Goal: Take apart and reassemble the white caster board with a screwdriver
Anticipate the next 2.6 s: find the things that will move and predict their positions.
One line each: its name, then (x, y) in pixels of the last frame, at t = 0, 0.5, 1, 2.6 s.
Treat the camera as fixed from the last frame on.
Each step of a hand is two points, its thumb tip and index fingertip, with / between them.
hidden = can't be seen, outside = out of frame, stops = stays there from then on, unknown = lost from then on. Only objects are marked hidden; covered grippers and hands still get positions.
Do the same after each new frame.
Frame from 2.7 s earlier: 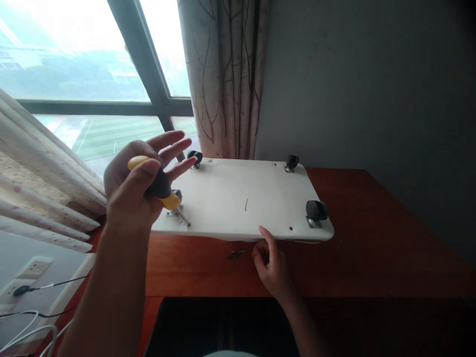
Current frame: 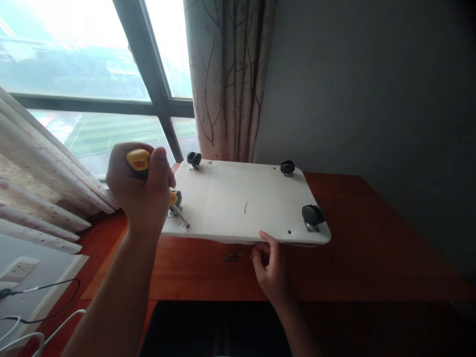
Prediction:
yellow and black screwdriver: (145, 169) (162, 180) (164, 181) (174, 178)
left hand: (165, 153)/(156, 158) (136, 154)/(159, 150) (143, 152)/(153, 140) (182, 172)/(172, 145)

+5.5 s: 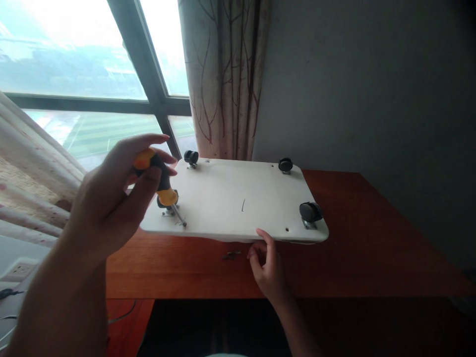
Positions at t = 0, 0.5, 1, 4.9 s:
yellow and black screwdriver: (162, 183) (163, 184) (156, 185) (139, 180)
small metal screw: (184, 225) (185, 225) (183, 224) (240, 256)
left hand: (164, 172)/(166, 137) (166, 189)/(150, 138) (161, 196)/(158, 140) (154, 173)/(124, 136)
right hand: (253, 251)/(256, 231) (253, 252)/(256, 231) (254, 252)/(257, 231) (250, 253)/(244, 253)

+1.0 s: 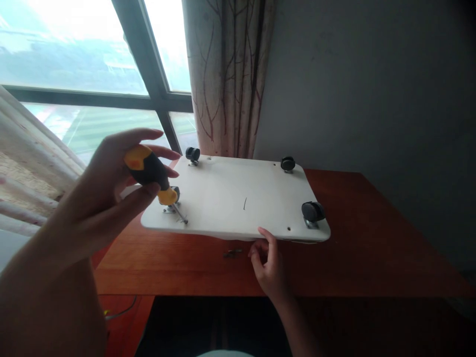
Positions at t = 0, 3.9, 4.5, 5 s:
yellow and black screwdriver: (158, 181) (141, 176) (150, 177) (174, 130)
small metal screw: (186, 222) (242, 255) hidden hidden
left hand: (164, 193)/(161, 136) (156, 169)/(126, 131) (161, 169)/(141, 133) (182, 119)/(169, 92)
right hand: (255, 250)/(258, 229) (251, 252)/(245, 252) (254, 251)/(248, 246) (273, 254)/(271, 236)

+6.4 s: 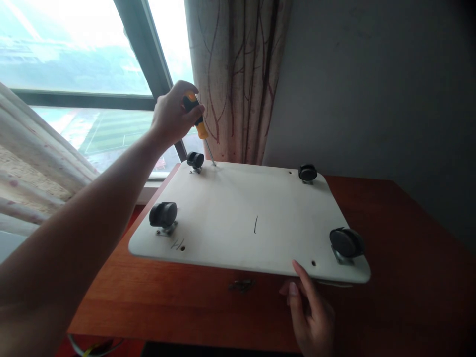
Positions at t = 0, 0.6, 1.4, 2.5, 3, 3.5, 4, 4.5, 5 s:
yellow and black screwdriver: (199, 123) (203, 124) hidden (204, 130) (204, 129) (209, 130) stops

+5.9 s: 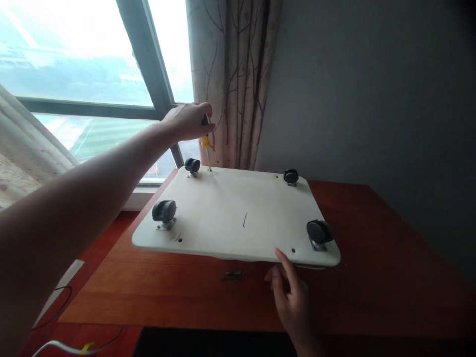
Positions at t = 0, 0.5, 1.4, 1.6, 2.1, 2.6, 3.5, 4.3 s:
left hand: (215, 126)/(211, 117) (209, 128)/(204, 121) (205, 124)/(201, 119) (206, 126)/(210, 119) (213, 129)/(214, 118) (214, 126)/(212, 117) (213, 124)/(215, 113) (212, 124)/(215, 113)

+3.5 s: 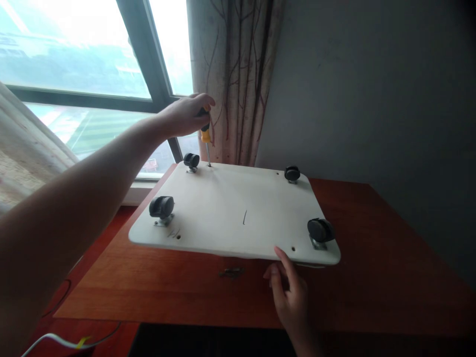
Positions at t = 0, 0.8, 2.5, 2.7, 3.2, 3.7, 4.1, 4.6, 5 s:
left hand: (212, 117)/(214, 106) (212, 117)/(215, 106) (213, 119)/(214, 103) (213, 117)/(210, 105) (207, 117)/(214, 102) (211, 121)/(214, 106) (210, 121)/(214, 107) (213, 118)/(208, 110) (208, 117)/(202, 108)

